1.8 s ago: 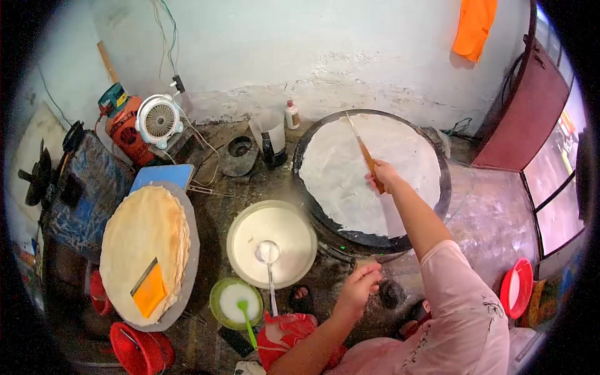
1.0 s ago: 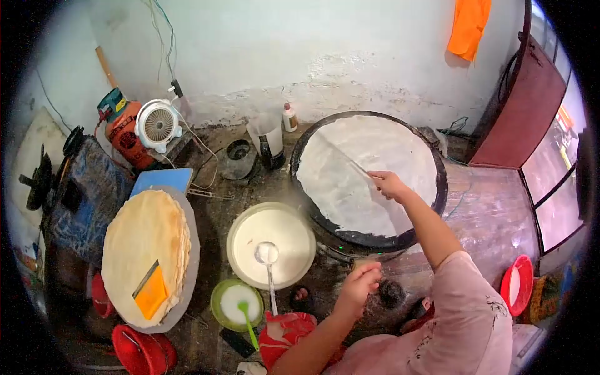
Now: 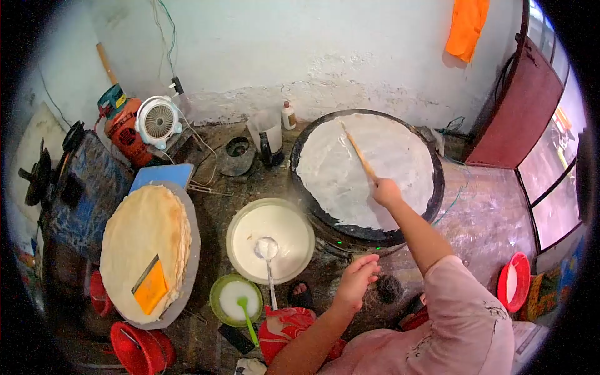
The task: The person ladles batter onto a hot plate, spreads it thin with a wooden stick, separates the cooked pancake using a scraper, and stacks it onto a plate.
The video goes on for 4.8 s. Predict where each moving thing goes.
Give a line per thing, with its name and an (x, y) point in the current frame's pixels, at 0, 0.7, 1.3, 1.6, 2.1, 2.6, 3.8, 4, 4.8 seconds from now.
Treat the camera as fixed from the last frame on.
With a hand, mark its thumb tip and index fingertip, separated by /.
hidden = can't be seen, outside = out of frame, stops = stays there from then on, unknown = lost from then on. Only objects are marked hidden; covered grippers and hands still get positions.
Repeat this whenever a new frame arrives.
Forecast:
wooden spreading stick: (361, 157) (367, 187) (369, 190) (309, 230) (299, 247) (311, 257) stops
orange scraper with metal blade: (150, 286) (150, 286) (150, 286) (150, 286) (150, 286) (149, 287) (148, 277) (131, 258) (394, 222)
left hand: (373, 263)/(377, 258) (371, 267)/(377, 261) (372, 271)/(378, 263) (367, 271)/(373, 264) (336, 263)/(341, 252) (164, 287)/(157, 283) (158, 288)/(152, 288) (136, 279)/(130, 280) (324, 306)/(316, 286)
right hand: (376, 187)/(375, 182) (390, 213)/(383, 205) (390, 220)/(385, 212) (348, 258)/(340, 248) (324, 281)/(324, 269) (365, 302)/(363, 300) (358, 309)/(355, 305) (358, 311)/(356, 304) (411, 232)/(418, 218)

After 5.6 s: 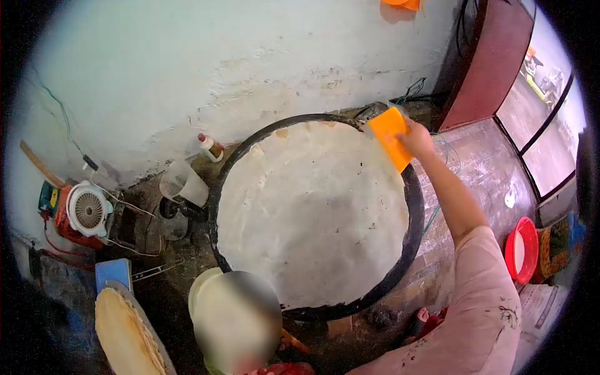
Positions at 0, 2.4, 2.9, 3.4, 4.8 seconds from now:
orange scraper with metal blade: (390, 138) (266, 111) (225, 147) (176, 283) outside
left hand: (267, 373)/(258, 363) (255, 353)/(243, 337) (256, 359)/(244, 342) outside outside
right hand: (401, 136)/(408, 115) (279, 104)/(271, 90) (235, 135)/(224, 125) (185, 269)/(174, 268) (350, 372)/(344, 368)

